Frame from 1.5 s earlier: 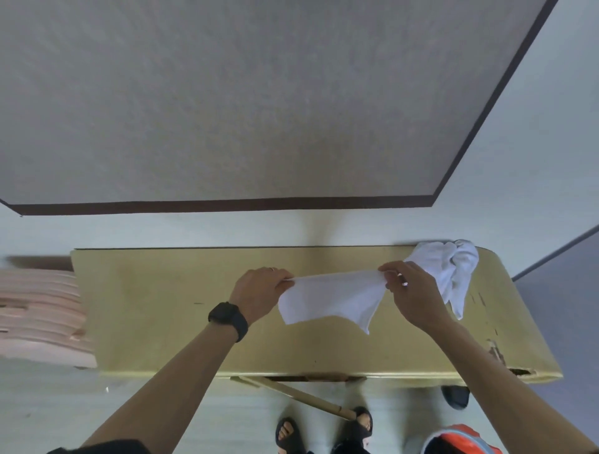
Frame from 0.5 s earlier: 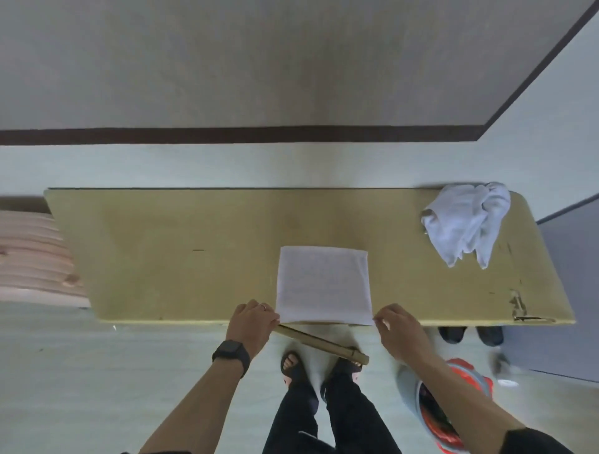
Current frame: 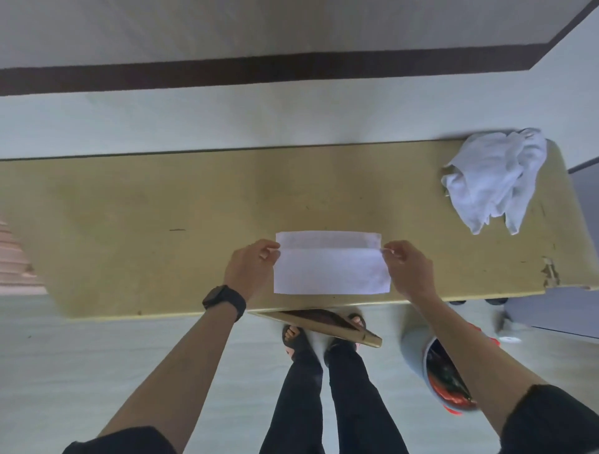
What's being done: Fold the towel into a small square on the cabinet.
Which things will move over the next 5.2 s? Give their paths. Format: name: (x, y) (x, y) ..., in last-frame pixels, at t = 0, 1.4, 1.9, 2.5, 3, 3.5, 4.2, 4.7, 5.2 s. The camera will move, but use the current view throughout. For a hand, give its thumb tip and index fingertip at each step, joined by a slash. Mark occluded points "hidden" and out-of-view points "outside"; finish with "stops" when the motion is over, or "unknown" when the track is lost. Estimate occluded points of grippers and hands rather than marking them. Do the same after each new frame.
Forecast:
small white towel: (331, 265) (328, 256) (328, 250) (323, 245) (323, 257) (328, 237) (325, 230) stops
left hand: (275, 252)/(280, 249) (312, 256)/(303, 229) (291, 273)/(291, 258) (304, 309)/(308, 282) (299, 305)/(299, 303) (307, 241)/(306, 239) (302, 204)/(304, 203) (310, 206)/(306, 198) (319, 230)/(319, 203)
right hand: (387, 250)/(384, 249) (345, 253)/(355, 228) (351, 258)/(361, 237) (344, 314)/(345, 283) (355, 304)/(346, 297) (356, 248)/(352, 250) (350, 209)/(349, 213) (351, 207)/(355, 210) (333, 246)/(344, 222)

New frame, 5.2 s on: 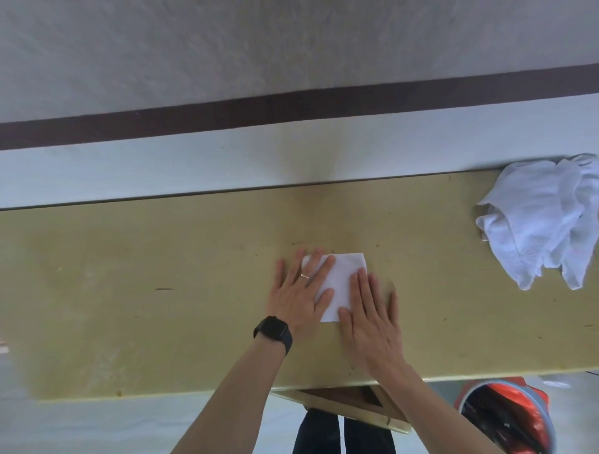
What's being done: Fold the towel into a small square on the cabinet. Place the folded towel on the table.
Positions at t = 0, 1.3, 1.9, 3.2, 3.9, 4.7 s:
small white towel: (338, 286) (336, 316) hidden hidden hidden hidden
left hand: (329, 288)/(328, 255) (302, 306)/(300, 295) unknown
right hand: (346, 307)/(359, 276) (376, 300)/(372, 301) unknown

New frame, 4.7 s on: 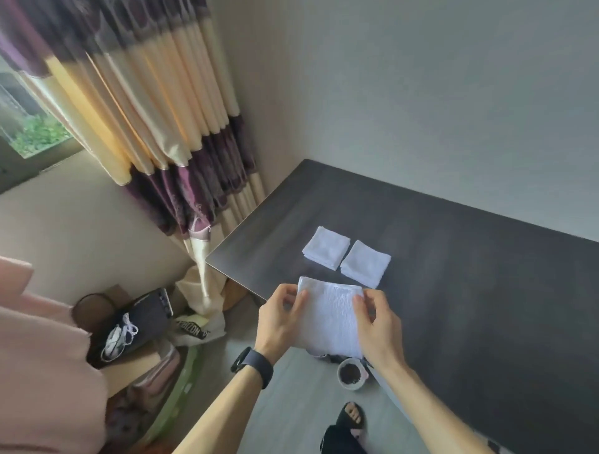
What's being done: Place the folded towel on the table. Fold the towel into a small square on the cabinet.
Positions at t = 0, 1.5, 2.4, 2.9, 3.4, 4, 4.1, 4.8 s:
small white towel: (328, 316) (326, 242) (324, 242) (324, 242) hidden hidden hidden hidden
left hand: (305, 289)/(304, 296) (317, 224)/(315, 229) (319, 237)/(324, 225) (463, 321)/(493, 318) unknown
right hand: (358, 297)/(355, 301) (347, 233)/(346, 240) (338, 242)/(352, 240) (475, 357)/(496, 356) unknown

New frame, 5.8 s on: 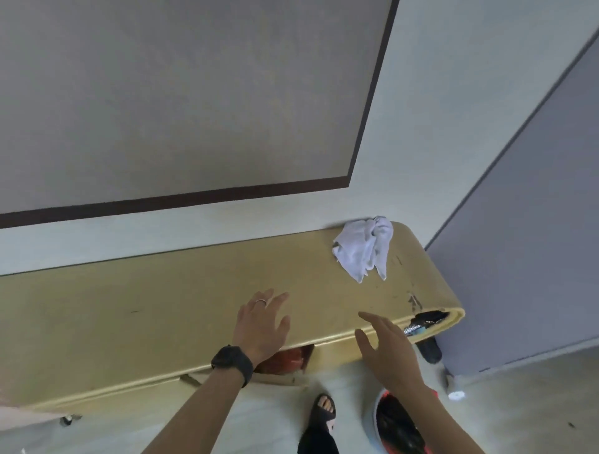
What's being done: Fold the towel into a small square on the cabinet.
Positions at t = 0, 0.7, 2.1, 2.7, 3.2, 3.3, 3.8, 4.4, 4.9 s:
small white towel: (355, 248) (354, 242) (283, 293) (262, 276) (255, 232) (256, 232) (258, 304) stops
left hand: (288, 315)/(286, 290) (304, 292)/(297, 273) (265, 272)/(269, 269) (213, 258)/(218, 261) (201, 225)/(202, 224) (204, 243)/(203, 242) (209, 370)/(218, 356) (214, 295)/(216, 294) (216, 285)/(220, 285)
right hand: (358, 333)/(358, 314) (350, 261)/(356, 256) (303, 264)/(297, 263) (308, 254)/(304, 255) (304, 210)/(303, 211) (303, 225)/(303, 227) (306, 327)/(305, 329) (292, 286)/(290, 284) (292, 277)/(290, 278)

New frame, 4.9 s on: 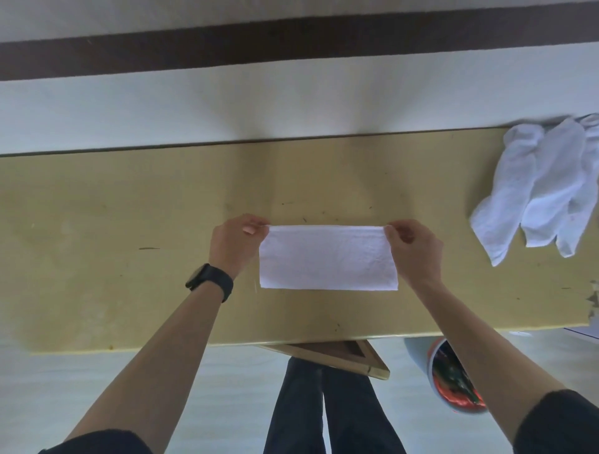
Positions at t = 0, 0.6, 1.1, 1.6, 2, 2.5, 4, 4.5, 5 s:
small white towel: (328, 257) (327, 255) (333, 253) (323, 261) (331, 276) (330, 265) (352, 257) (358, 258) (340, 268)
left hand: (264, 225)/(269, 223) (280, 242)/(269, 215) (299, 246)/(290, 215) (310, 288)/(315, 272) (285, 333)/(304, 333) (302, 288)/(305, 282) (313, 250)/(309, 244) (338, 236)/(328, 234) (316, 266)/(311, 265)
right hand: (394, 228)/(389, 227) (375, 241)/(383, 220) (369, 263)/(380, 240) (359, 326)/(357, 308) (368, 340)/(352, 334) (369, 295)/(362, 283) (359, 207)/(367, 199) (380, 263)/(389, 260) (368, 268)/(365, 268)

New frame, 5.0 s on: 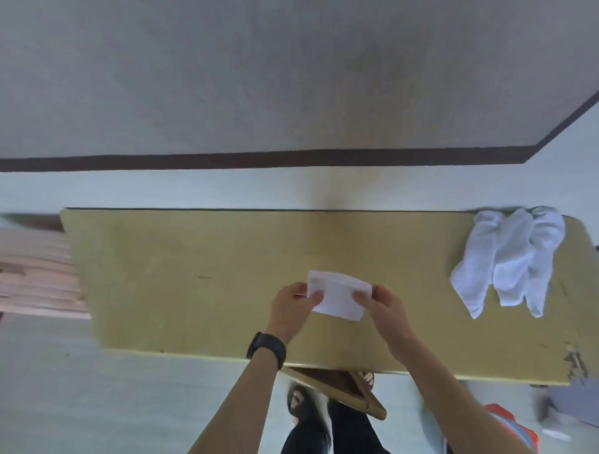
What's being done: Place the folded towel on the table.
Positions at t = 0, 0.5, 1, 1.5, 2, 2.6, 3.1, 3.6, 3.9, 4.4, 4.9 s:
small white towel: (338, 295) outside hidden hidden hidden hidden hidden hidden hidden hidden hidden
left hand: (320, 292)/(318, 293) outside unknown
right hand: (357, 295)/(356, 296) outside unknown

